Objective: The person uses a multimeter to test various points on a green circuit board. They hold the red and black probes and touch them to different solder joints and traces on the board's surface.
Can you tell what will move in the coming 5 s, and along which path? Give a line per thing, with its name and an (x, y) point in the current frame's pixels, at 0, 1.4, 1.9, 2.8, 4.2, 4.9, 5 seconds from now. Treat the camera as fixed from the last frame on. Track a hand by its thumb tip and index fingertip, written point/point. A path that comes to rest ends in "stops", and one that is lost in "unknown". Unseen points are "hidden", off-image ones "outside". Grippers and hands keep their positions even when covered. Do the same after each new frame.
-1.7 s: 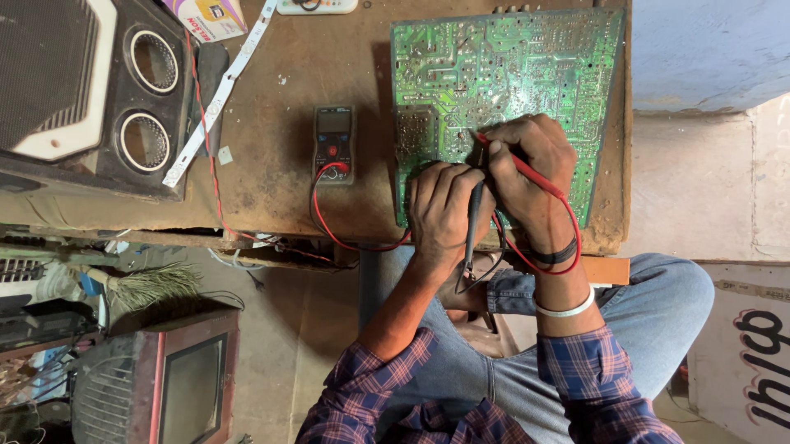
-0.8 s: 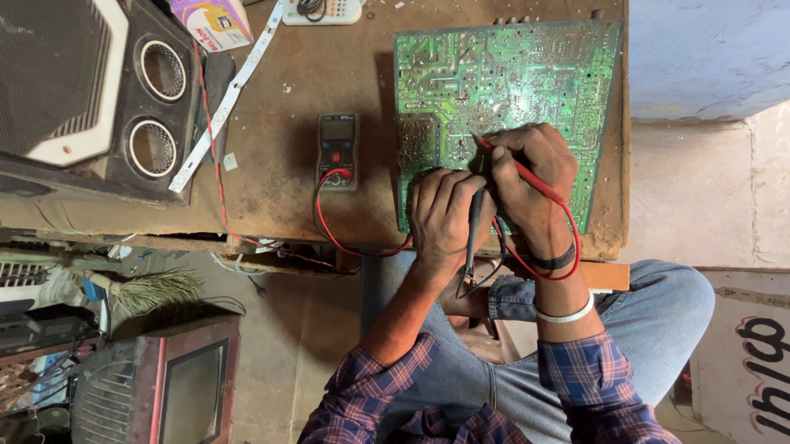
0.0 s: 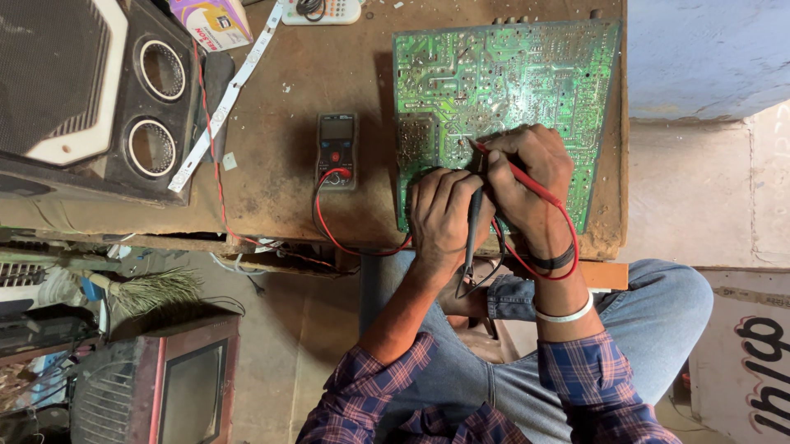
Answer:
right hand: (492, 152)/(494, 150) (494, 155)/(489, 148) (494, 155)/(491, 148) (501, 153)/(498, 147) (510, 154)/(501, 147) (500, 157)/(492, 149) (502, 158)/(495, 152)

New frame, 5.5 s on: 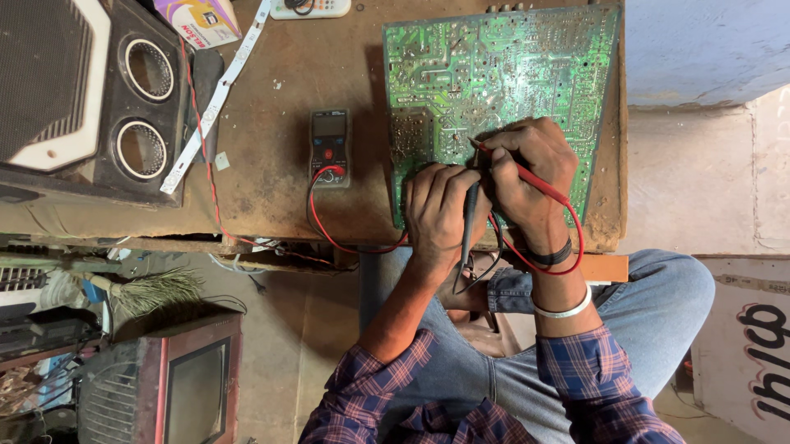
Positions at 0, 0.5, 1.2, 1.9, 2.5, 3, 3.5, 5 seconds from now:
red multimeter probe: (525, 174) (527, 155) (519, 148) (516, 150) stops
right hand: (498, 148)/(493, 143) (506, 129)/(517, 122) (501, 132)/(503, 123) (499, 133)/(502, 128) stops

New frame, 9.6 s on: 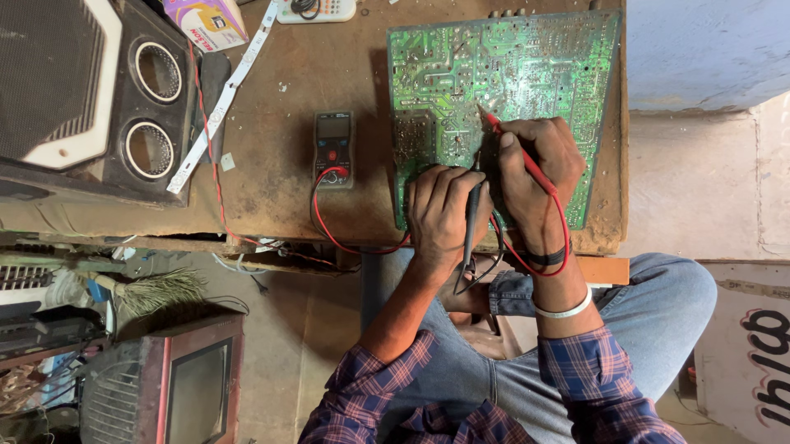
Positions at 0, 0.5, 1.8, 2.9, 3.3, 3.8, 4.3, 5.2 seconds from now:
right hand: (510, 135)/(511, 130) (510, 135)/(509, 131) (501, 140)/(502, 133) (493, 138)/(494, 133) (504, 138)/(505, 129) stops

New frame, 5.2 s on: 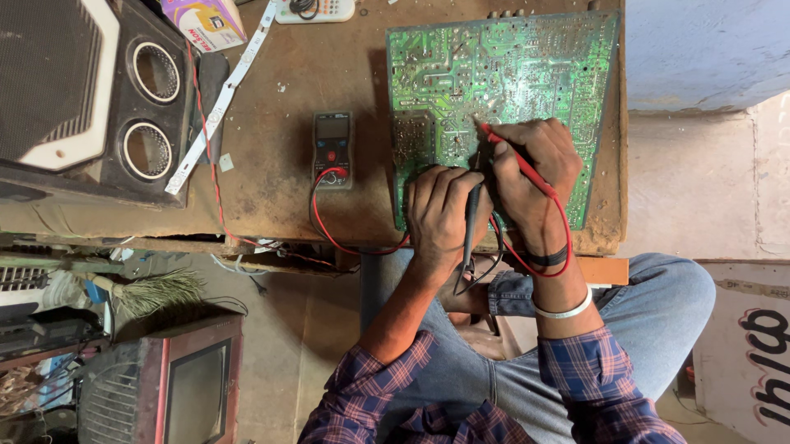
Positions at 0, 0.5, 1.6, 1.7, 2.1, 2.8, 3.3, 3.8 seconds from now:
red multimeter probe: (518, 159) (517, 157) (554, 85) (536, 75) stops
right hand: (503, 144)/(500, 130) (501, 142)/(497, 129) (524, 81)/(523, 86) (511, 81)/(511, 83) stops

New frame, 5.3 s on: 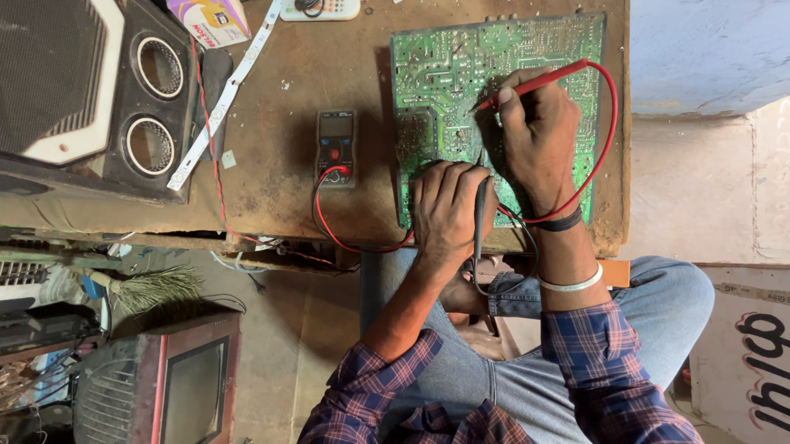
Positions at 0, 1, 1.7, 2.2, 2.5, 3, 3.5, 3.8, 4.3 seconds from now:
red multimeter probe: (533, 84) (531, 88) (567, 82) (549, 103) (548, 99) (548, 99) (546, 102) stops
right hand: (507, 87)/(510, 90) (503, 93)/(504, 96) (540, 81)/(536, 76) (520, 99)/(518, 100) (517, 90)/(521, 100) (518, 90)/(522, 103) (513, 94)/(518, 103) stops

